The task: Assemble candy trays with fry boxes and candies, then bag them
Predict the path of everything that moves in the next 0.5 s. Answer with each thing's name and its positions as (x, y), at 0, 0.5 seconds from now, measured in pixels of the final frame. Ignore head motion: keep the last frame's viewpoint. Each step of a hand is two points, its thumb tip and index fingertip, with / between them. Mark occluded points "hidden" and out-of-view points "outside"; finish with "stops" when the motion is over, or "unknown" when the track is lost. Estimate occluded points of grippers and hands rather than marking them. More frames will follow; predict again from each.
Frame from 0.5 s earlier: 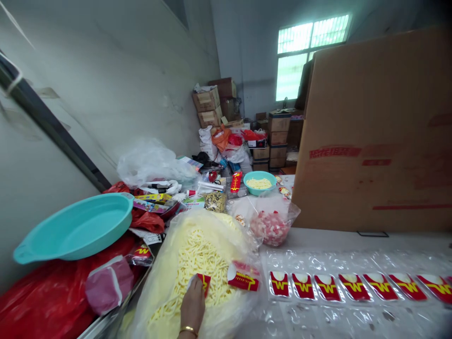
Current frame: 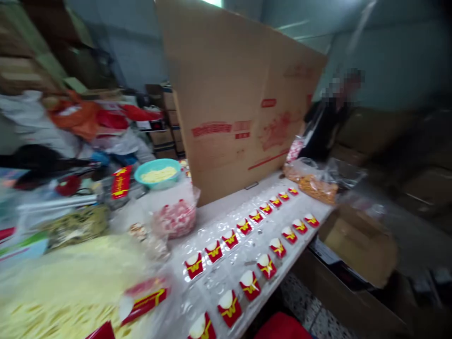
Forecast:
red fry box with yellow W: (218, 274) (297, 213)

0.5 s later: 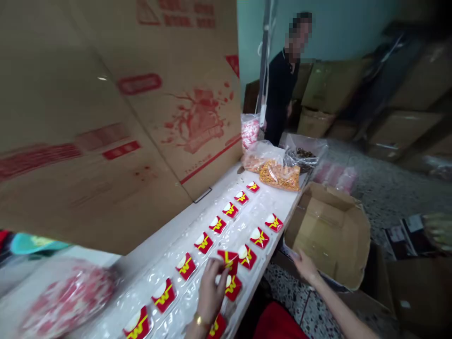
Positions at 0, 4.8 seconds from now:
left hand: (227, 269)/(227, 274) outside

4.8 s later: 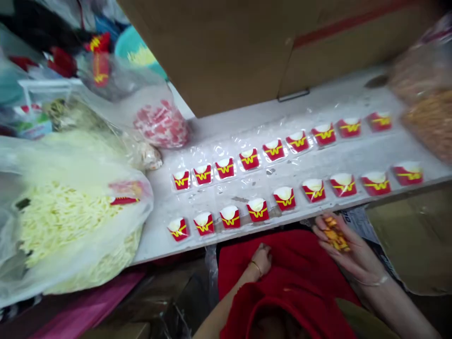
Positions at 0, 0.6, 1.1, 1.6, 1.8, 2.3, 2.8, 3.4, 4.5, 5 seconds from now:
handful of orange burger candies: (335, 234) hidden hidden (269, 249) (271, 270) (273, 276) (257, 239) (239, 216) (235, 206) (237, 203)
small burger candy: hidden hidden hidden hidden hidden (262, 266) (172, 193) hidden (169, 171) (169, 171)

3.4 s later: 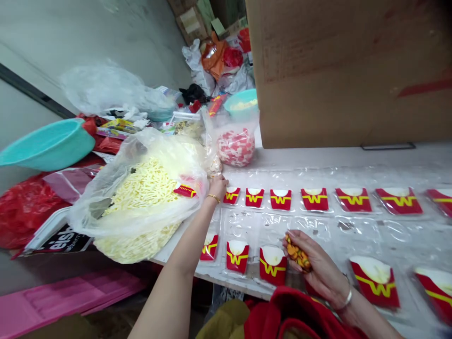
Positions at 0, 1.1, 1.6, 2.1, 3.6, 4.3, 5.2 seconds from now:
handful of orange burger candies: (297, 254) (293, 238) (297, 235) (309, 233) (356, 235) (388, 233) (419, 238)
left hand: (225, 184)/(228, 185) (247, 183)/(250, 185) (249, 189)/(255, 180) (285, 196)/(285, 197) (300, 181)/(301, 184) (354, 182)/(353, 181) (433, 224)/(430, 211)
right hand: (291, 235)/(289, 237) (289, 221)/(286, 224) (295, 217)/(293, 223) (313, 213)/(305, 216) (355, 222)/(351, 219) (392, 220)/(383, 219) (451, 219)/(414, 206)

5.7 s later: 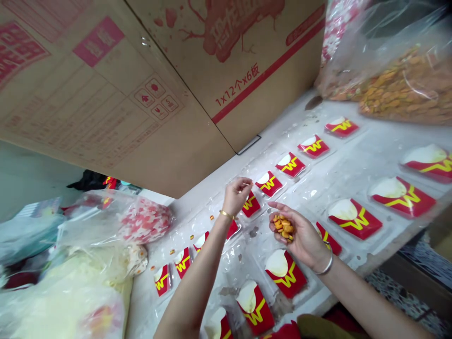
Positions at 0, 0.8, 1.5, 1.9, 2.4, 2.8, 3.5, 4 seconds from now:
handful of orange burger candies: (283, 227) (294, 218) (319, 210) (322, 199) (339, 184) (353, 178) (379, 173) (398, 176)
left hand: (254, 187)/(255, 185) (277, 200)/(278, 187) (272, 157)/(273, 160) (304, 176)/(309, 172) (296, 137)/(294, 139) (292, 140)/(295, 141) (320, 160)/(321, 162) (319, 114)/(318, 116)
right hand: (280, 212)/(274, 204) (289, 200)/(289, 202) (324, 186)/(307, 182) (325, 175)/(308, 174) (343, 172)/(334, 170) (358, 159)/(348, 169) (383, 161)/(379, 159) (403, 156)/(383, 160)

